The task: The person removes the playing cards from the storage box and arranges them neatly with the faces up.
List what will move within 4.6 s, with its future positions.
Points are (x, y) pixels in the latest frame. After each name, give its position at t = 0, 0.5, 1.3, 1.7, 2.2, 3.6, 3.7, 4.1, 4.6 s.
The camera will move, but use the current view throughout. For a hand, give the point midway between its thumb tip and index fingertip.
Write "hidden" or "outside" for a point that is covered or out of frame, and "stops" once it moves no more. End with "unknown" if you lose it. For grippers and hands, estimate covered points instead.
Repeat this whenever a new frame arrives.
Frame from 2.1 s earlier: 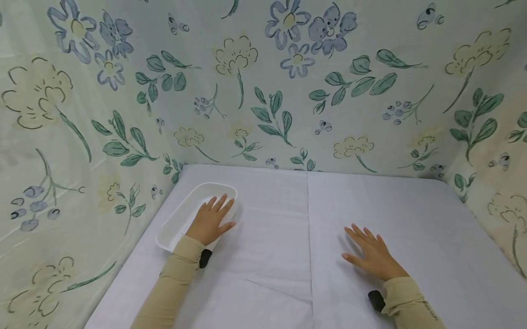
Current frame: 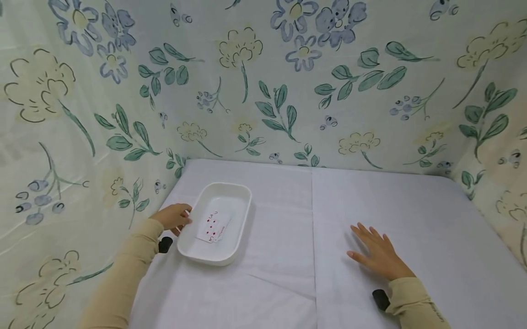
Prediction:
white plastic storage box: (215, 223) (230, 225) stops
left hand: (196, 219) (209, 225) stops

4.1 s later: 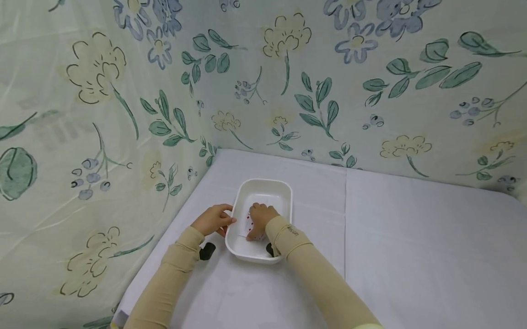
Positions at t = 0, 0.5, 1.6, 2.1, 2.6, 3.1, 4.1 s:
three of diamonds playing card: (253, 225) (251, 216) (307, 211) (307, 230) stops
right hand: (253, 226) (255, 218) (310, 210) (309, 231) (309, 233) (309, 228) (280, 207)

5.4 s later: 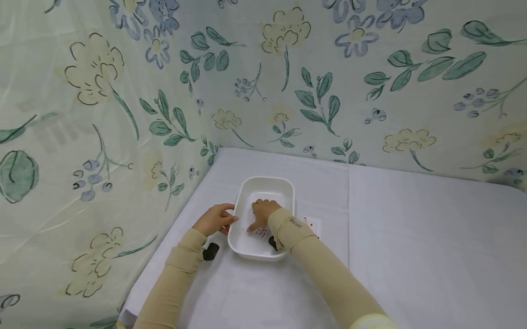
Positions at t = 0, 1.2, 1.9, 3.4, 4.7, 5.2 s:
two of diamonds playing card: (259, 228) (259, 227) (257, 227) (255, 216) (322, 213) (333, 230)
right hand: (255, 220) (257, 222) (257, 223) (261, 214) (326, 214) (336, 231)

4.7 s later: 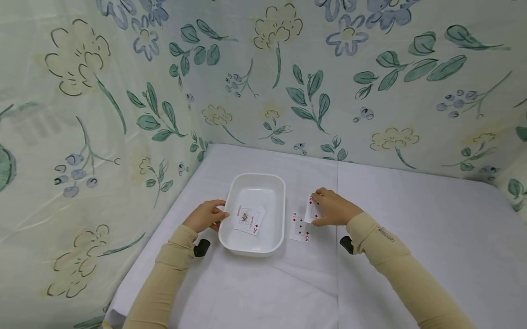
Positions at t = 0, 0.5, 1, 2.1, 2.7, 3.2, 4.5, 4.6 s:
two of diamonds playing card: (313, 209) (323, 226) (326, 232) stops
right hand: (316, 210) (326, 226) (325, 233) (317, 217) (280, 201) (250, 202) (238, 219) (238, 219)

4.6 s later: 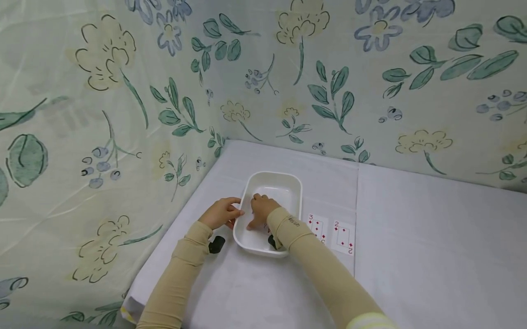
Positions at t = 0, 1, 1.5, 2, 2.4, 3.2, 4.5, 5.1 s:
joker playing card: (259, 222) (261, 210) (263, 204) (293, 201) (332, 211) (370, 242) hidden (371, 246)
right hand: (254, 218) (256, 218) (261, 206) (290, 203) (328, 211) (365, 241) (318, 199) (267, 200)

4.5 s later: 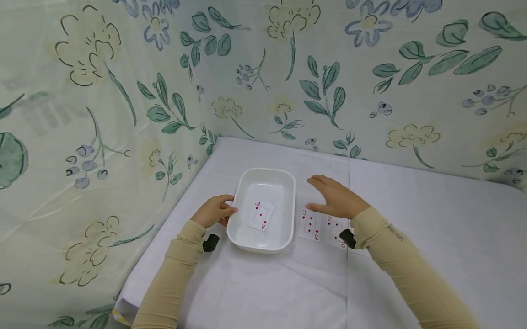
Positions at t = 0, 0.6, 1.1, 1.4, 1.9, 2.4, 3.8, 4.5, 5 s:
ace of diamonds playing card: (261, 215) (261, 215) (260, 218) (260, 214) (260, 216) (255, 215) (299, 207) (362, 230) (385, 243)
right hand: (311, 195) (260, 197) (260, 217) (263, 220) (263, 220) (262, 219) (306, 207) (369, 231) (392, 245)

